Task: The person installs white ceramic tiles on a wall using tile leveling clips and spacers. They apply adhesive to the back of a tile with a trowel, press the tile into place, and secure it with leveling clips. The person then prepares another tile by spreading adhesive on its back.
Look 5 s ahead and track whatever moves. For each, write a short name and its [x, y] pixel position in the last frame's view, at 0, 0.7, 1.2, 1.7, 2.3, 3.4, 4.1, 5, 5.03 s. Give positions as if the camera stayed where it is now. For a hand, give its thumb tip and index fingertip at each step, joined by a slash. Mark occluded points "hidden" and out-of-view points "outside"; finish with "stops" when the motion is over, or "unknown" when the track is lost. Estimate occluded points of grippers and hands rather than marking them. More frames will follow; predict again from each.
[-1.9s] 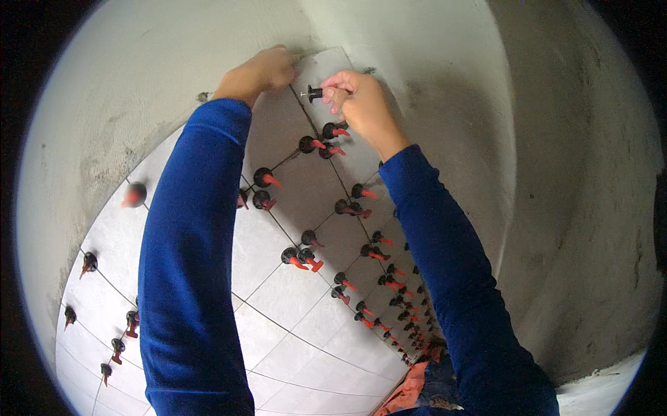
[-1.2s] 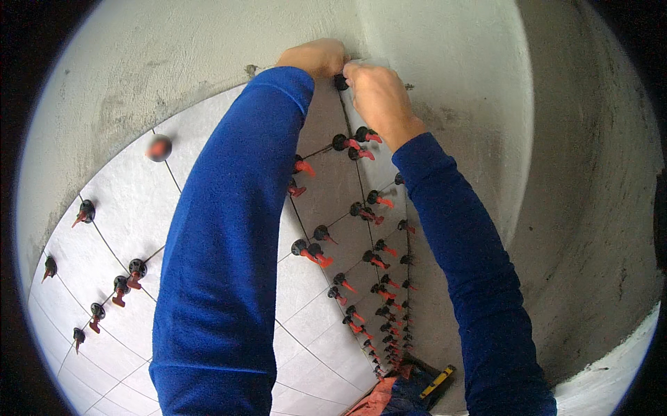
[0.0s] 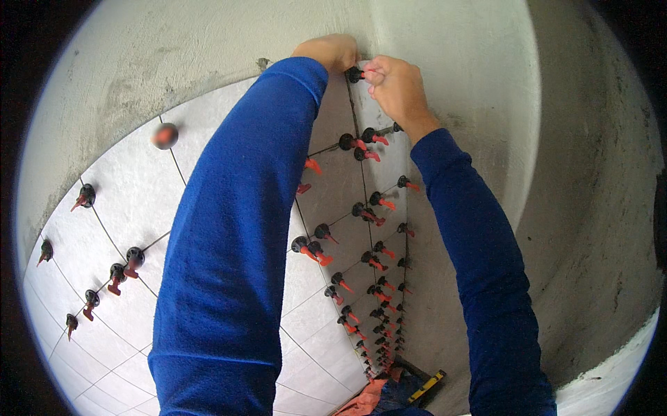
small white ceramic tile: [368, 106] [366, 66] [359, 118] [377, 67] [375, 65] [374, 68] [380, 68] stops
black and red leveling clip: [356, 75] [348, 82] [347, 88] [348, 91] [345, 85] [348, 85] [346, 85] [343, 91] [344, 90]
left hand: [345, 65]/[346, 61] [349, 67]/[349, 59] [347, 65]/[349, 59] [342, 63]/[345, 59] [341, 68]/[348, 60] [347, 68]/[346, 56] [333, 74]/[343, 58] [337, 81]/[342, 73] [337, 81]/[343, 73]
right hand: [367, 75]/[364, 70] [357, 87]/[358, 83] [356, 88]/[357, 82] [361, 87]/[359, 83] [352, 72]/[352, 82] [362, 85]/[359, 80] [360, 84]/[356, 79] [363, 97]/[354, 86] [362, 96]/[354, 85]

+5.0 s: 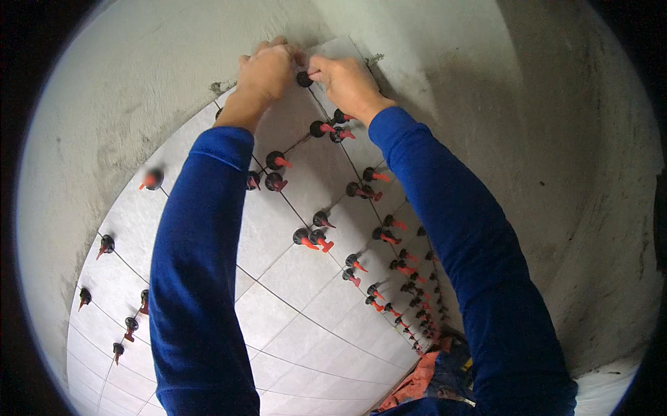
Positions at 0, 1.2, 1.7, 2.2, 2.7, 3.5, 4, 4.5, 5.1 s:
small white ceramic tile: [333, 49] [336, 46] [336, 49] [341, 71] stops
left hand: [295, 72]/[299, 62] [293, 72]/[297, 60] [292, 62]/[284, 55] [297, 60]/[285, 57] [295, 61]/[283, 57] [293, 61]/[285, 57] stops
right hand: [323, 78]/[311, 71] [317, 73]/[309, 66] [313, 74]/[313, 68] [372, 78]/[384, 69] [380, 98]/[386, 90] [348, 114]/[357, 107] [349, 112]/[353, 111] [350, 119]/[351, 114] [349, 113]/[354, 111]

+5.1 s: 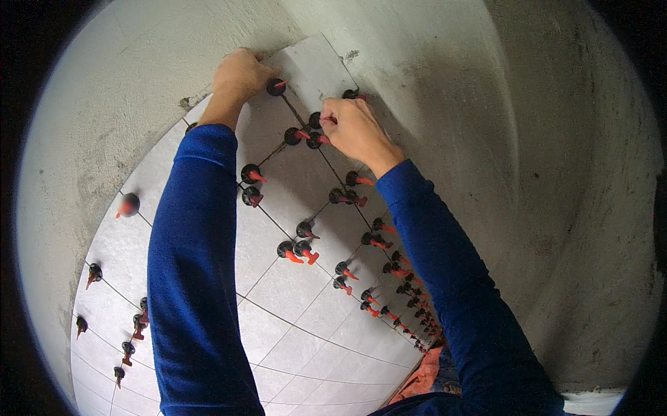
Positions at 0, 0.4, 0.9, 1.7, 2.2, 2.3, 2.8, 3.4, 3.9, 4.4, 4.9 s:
small white ceramic tile: [315, 73] [316, 72] [314, 74] [316, 77] [316, 77] [316, 77] [315, 75] [317, 72] [310, 52] [320, 61] [319, 64]
black and red leveling clip: [317, 121] [317, 120] [319, 120] [364, 94] [368, 90] [367, 88] [364, 88] [371, 88] [319, 63] [278, 86] [274, 86]
black and red leveling clip: [350, 95] [350, 95] [350, 95] [350, 98] [350, 96] [350, 96] [349, 95] [355, 97] [303, 72] hidden hidden
right hand: [325, 120]/[330, 117] [325, 120]/[330, 117] [329, 120]/[331, 117] [354, 100]/[369, 94] [357, 94]/[369, 94] [356, 95]/[367, 97] [356, 96]/[361, 96] [363, 93]/[367, 96] [307, 74]/[307, 74] [294, 87]/[297, 79] [293, 83]/[298, 78]

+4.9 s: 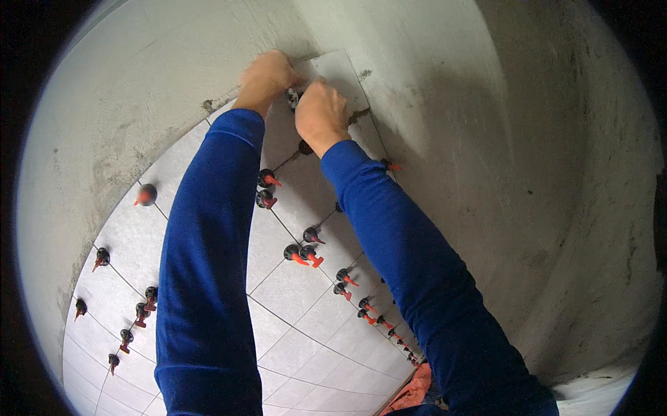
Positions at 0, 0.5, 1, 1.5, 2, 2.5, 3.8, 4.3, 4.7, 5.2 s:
small white ceramic tile: [333, 79] [335, 80] [336, 80] [340, 80] [332, 91] [337, 89] [343, 68] [343, 57] [308, 22] [235, 86]
black and red leveling clip: hidden hidden hidden [290, 90] [382, 155] [399, 262] [397, 315] [390, 317] [386, 318] [400, 304]
black and red leveling clip: [293, 98] [290, 100] [292, 105] [285, 108] [390, 188] [422, 295] [430, 337] [420, 338] [417, 338] [427, 326]
black and red leveling clip: hidden hidden hidden hidden [392, 152] [410, 257] [407, 306] [400, 308] [396, 307] [408, 298]
left hand: [304, 79]/[282, 70] [307, 79]/[284, 68] [303, 76]/[287, 65] [299, 74]/[291, 63] [308, 79]/[288, 66] [317, 83]/[302, 62] [320, 75]/[321, 57] [315, 59]/[321, 44] [281, 27]/[287, 15] [208, 140]/[186, 137]
right hand: [310, 96]/[314, 92] [307, 96]/[311, 90] [305, 96]/[311, 88] [304, 90]/[302, 77] [387, 164]/[396, 147] [417, 263]/[410, 251] [415, 309]/[406, 301] [408, 311]/[399, 304] [403, 312]/[393, 306] [416, 303]/[406, 297]

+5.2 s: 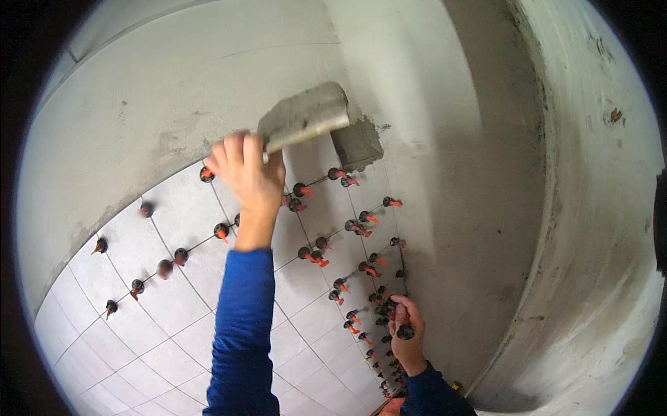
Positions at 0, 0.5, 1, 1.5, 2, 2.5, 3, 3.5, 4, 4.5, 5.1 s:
small white ceramic tile: [303, 116] [252, 282] [213, 290] [181, 296] outside hidden hidden hidden hidden outside outside
black and red leveling clip: [385, 309] hidden hidden hidden hidden hidden hidden hidden hidden hidden outside
black and red leveling clip: [405, 332] [408, 368] hidden hidden hidden hidden hidden outside outside outside outside
black and red leveling clip: [392, 304] hidden hidden hidden hidden hidden hidden hidden hidden hidden outside
left hand: [272, 148]/[263, 140] [225, 304]/[202, 307] [198, 324]/[180, 319] [205, 357]/[187, 351] outside unknown
right hand: [398, 310]/[390, 305] [401, 354]/[397, 347] outside outside outside/[396, 410] [417, 414]/[408, 412] [420, 415]/[411, 413] outside outside outside outside

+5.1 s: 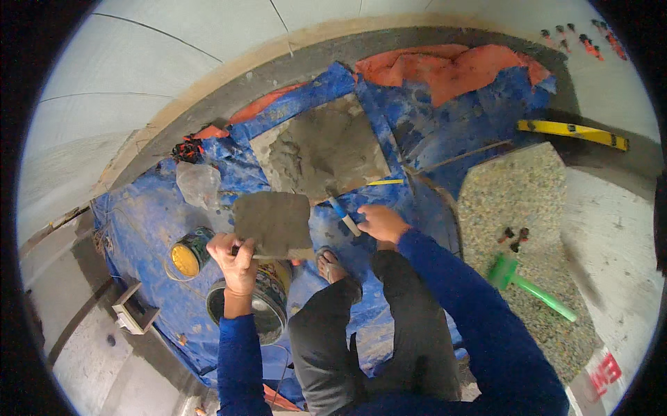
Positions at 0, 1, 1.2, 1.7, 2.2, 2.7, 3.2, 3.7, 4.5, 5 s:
small white ceramic tile: [272, 225] [318, 166] [318, 161] [316, 164] [320, 161] [314, 170] [308, 175] [303, 157] [300, 163] [299, 162]
blue-handled trowel: [333, 202] [358, 150] [353, 164] [347, 172] [345, 163] [350, 186] [347, 162] [342, 157] [325, 168] [330, 163]
left hand: [247, 249]/[253, 240] [301, 160]/[308, 154] [300, 157]/[301, 146] [296, 149]/[288, 142] [301, 150]/[285, 145] [297, 158]/[296, 161] [291, 172]/[293, 169] [303, 173]/[297, 170] [261, 164]/[271, 158] [275, 165]/[283, 159]
right hand: [365, 225]/[367, 210] [369, 178]/[376, 172] [365, 189]/[371, 179] [366, 196]/[364, 182] [359, 185]/[361, 173] [373, 208]/[371, 192] [370, 191]/[367, 173] [370, 183]/[367, 165] [362, 185]/[353, 168] [363, 181]/[358, 163]

